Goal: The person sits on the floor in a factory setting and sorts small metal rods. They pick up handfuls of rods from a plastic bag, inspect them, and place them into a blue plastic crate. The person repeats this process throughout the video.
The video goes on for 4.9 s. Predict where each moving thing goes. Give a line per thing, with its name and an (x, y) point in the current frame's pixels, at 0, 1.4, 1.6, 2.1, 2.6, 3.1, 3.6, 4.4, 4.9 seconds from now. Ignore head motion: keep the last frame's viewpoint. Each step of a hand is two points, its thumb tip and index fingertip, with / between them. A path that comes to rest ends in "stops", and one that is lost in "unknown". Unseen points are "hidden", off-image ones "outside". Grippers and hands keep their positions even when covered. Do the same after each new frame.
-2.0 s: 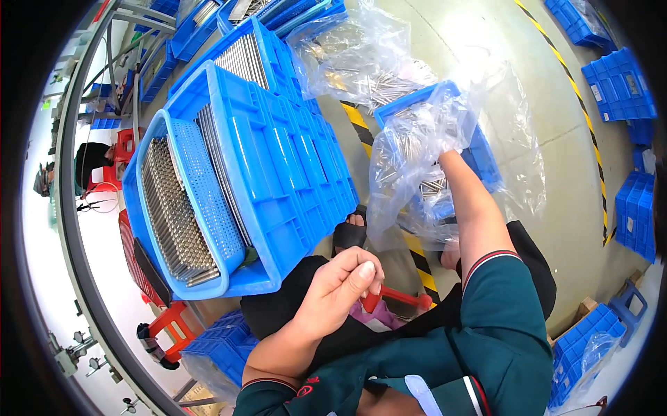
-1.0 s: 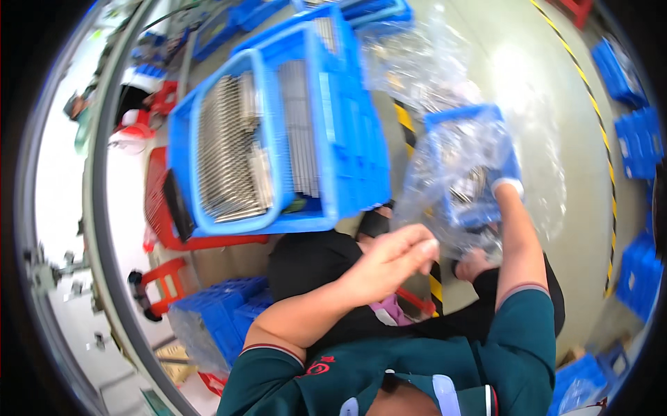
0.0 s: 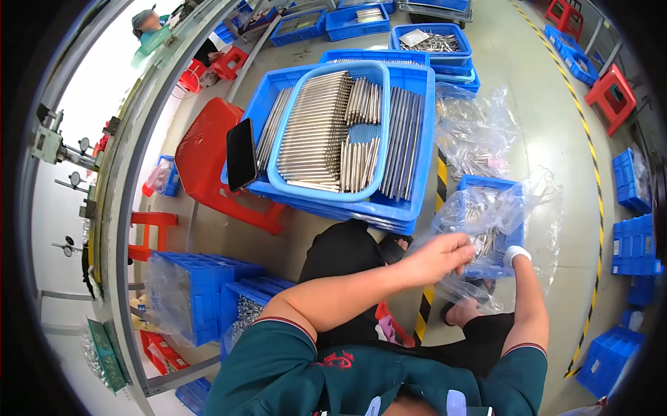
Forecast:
bunch of short steel rods: hidden (484, 242) (484, 242) (486, 247) (477, 250) (476, 252) stops
small thin metal gauge pin: hidden (461, 236) (464, 237) (457, 223) (462, 239) (463, 243) (463, 241) hidden hidden
left hand: (474, 250)/(468, 262) (456, 224)/(462, 236) (461, 230)/(461, 236) (455, 221)/(454, 226) (462, 235)/(458, 239) (461, 244)/(460, 244) (463, 241)/(460, 240) (461, 249)/(458, 245) (458, 240)/(461, 241)
right hand: (508, 260)/(509, 259) (479, 254)/(484, 254) (479, 255)/(487, 251) (481, 259)/(486, 258) (474, 263)/(480, 260) (472, 266)/(476, 266) stops

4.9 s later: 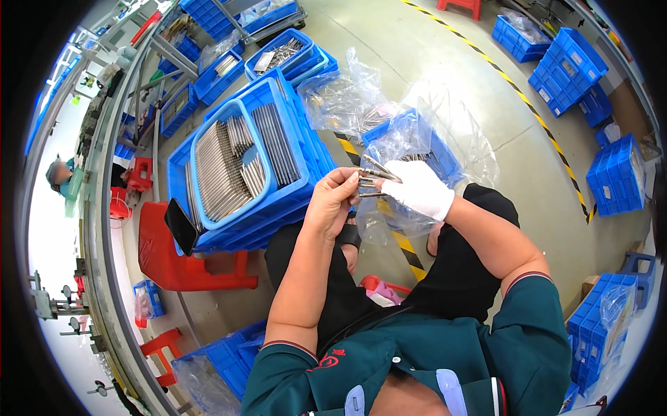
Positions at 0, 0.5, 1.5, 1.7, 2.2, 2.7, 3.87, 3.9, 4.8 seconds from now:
bunch of short steel rods: (376, 178) (377, 177) (382, 187) (381, 187) (377, 185) (377, 183) (385, 201) (385, 201) (381, 193)
left hand: (355, 175)/(360, 175) (360, 176)/(361, 174) (362, 182)/(361, 180) (360, 179)/(360, 180) (355, 176)/(362, 174) (360, 174)/(362, 172) (356, 176)/(357, 172) (357, 177)/(358, 172) (364, 185)/(365, 185)
right hand: (379, 185)/(391, 185) (381, 183)/(389, 181) (383, 194)/(391, 193) (382, 193)/(392, 192) (378, 193)/(388, 192) (378, 188)/(387, 193) (383, 207)/(395, 215) (383, 208)/(396, 215) (383, 199)/(390, 197)

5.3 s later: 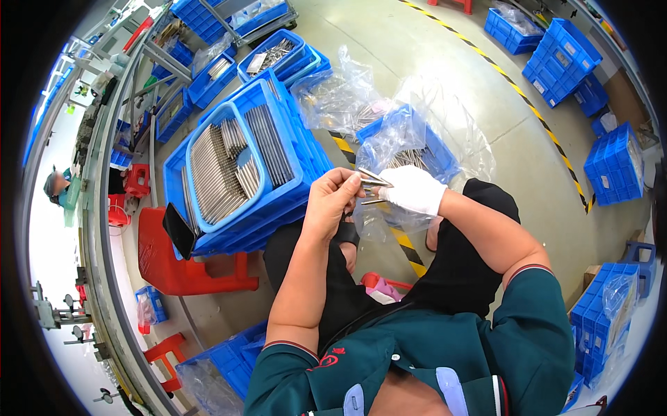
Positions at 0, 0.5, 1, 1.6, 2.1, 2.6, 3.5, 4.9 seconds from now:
bunch of short steel rods: (374, 187) (367, 191) (373, 201) (376, 170) (373, 162) (374, 201) (376, 158) (383, 155)
left hand: (358, 177)/(362, 179) (339, 159)/(351, 161) (363, 159)/(375, 165) (367, 153)/(379, 140) (353, 145)/(357, 158) (371, 156)/(365, 161) (337, 154)/(350, 160) (347, 169)/(357, 163)
right hand: (377, 191)/(387, 191) (372, 200)/(378, 209) (363, 205)/(369, 212) (363, 138)/(365, 139) (376, 141)/(372, 157) (366, 190)/(361, 204) (379, 167)/(379, 174) (381, 165)/(386, 171)

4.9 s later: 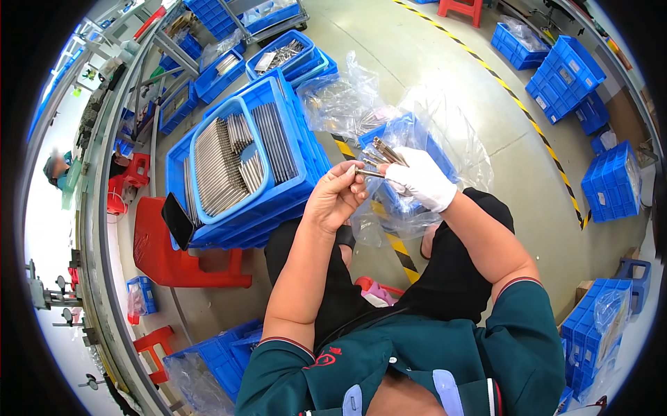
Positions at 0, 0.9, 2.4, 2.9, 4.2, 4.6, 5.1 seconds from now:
bunch of short steel rods: (386, 159) (387, 162) (375, 179) stops
left hand: (349, 170)/(360, 165) (344, 161)/(347, 167) (354, 172)/(355, 177) (353, 169)/(359, 173) (357, 171)/(360, 172) (355, 172)/(363, 173) (352, 171)/(353, 171)
right hand: (383, 169)/(387, 175) (383, 170)/(389, 176) (375, 186)/(385, 188) (375, 183)/(386, 191) stops

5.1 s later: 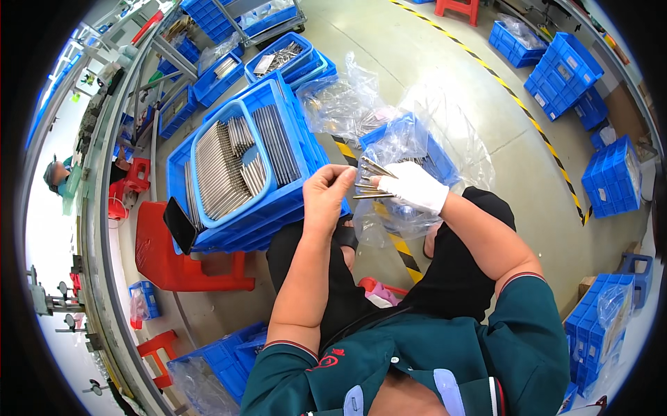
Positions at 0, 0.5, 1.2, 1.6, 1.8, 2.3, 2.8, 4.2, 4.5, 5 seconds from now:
bunch of short steel rods: (374, 181) (374, 193) (374, 202) (376, 204) (377, 202) (364, 182) (362, 196) (247, 131) stops
left hand: (355, 172)/(356, 172) (360, 179)/(360, 178) (356, 179)/(358, 178) (361, 184)/(361, 183) (366, 184)/(368, 177) (338, 159)/(352, 163) (345, 162)/(355, 170) (366, 174)/(372, 161) (358, 172)/(366, 165) (363, 176)/(360, 178)
right hand: (374, 183)/(384, 191) (372, 194)/(386, 201) (372, 202)/(389, 210) (375, 203)/(387, 210) (378, 202)/(388, 212) (371, 195)/(377, 193) (363, 207)/(368, 202) (242, 115)/(249, 106) (244, 108)/(249, 104) (256, 81)/(263, 77)

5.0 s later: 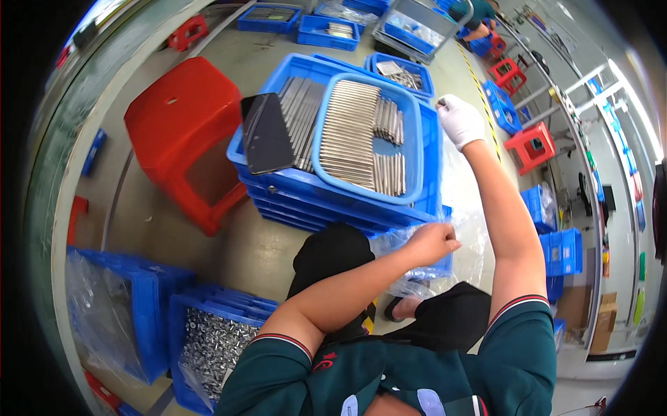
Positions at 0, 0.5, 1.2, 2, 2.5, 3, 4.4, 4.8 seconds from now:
second bunch of short steel rods: hidden hidden hidden hidden hidden (410, 247) (424, 253) (427, 256)
right hand: (440, 106)/(442, 107) (459, 240)/(458, 241) (406, 255)/(404, 255) (402, 251)/(403, 250) (409, 247)/(406, 248) (408, 248)/(414, 247) (431, 249)/(425, 256) (443, 249)/(439, 251)

